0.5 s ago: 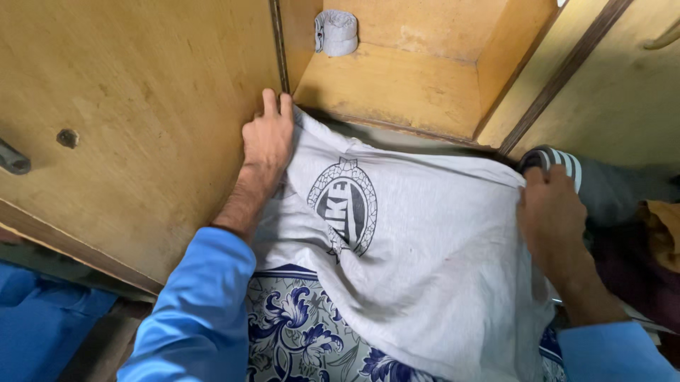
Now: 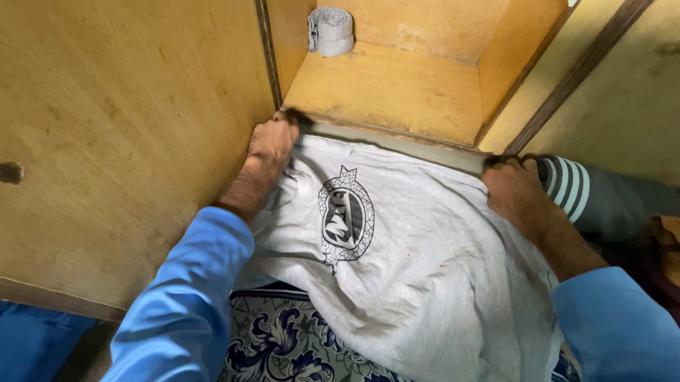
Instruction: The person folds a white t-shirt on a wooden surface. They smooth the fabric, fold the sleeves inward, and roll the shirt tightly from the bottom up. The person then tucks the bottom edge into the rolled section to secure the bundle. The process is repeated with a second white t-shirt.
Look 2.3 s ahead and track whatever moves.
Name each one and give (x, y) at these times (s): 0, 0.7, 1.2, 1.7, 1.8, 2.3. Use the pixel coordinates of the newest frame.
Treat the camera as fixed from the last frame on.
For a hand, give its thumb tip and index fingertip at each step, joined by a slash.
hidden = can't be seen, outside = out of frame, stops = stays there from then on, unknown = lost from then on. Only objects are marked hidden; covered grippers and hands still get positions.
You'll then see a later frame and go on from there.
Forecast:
white t-shirt with black logo: (409, 253) (408, 255) (407, 256) (407, 254) (406, 254) (380, 231)
left hand: (281, 138)/(285, 128) (296, 142)/(301, 133) (314, 150)/(325, 126) (316, 150)/(322, 140) (311, 151)/(319, 139) (288, 133)/(293, 127)
right hand: (494, 190)/(493, 182) (512, 223)/(500, 201) (528, 226)/(522, 210) (470, 195)/(466, 183) (465, 193)/(465, 183) (437, 163)/(433, 155)

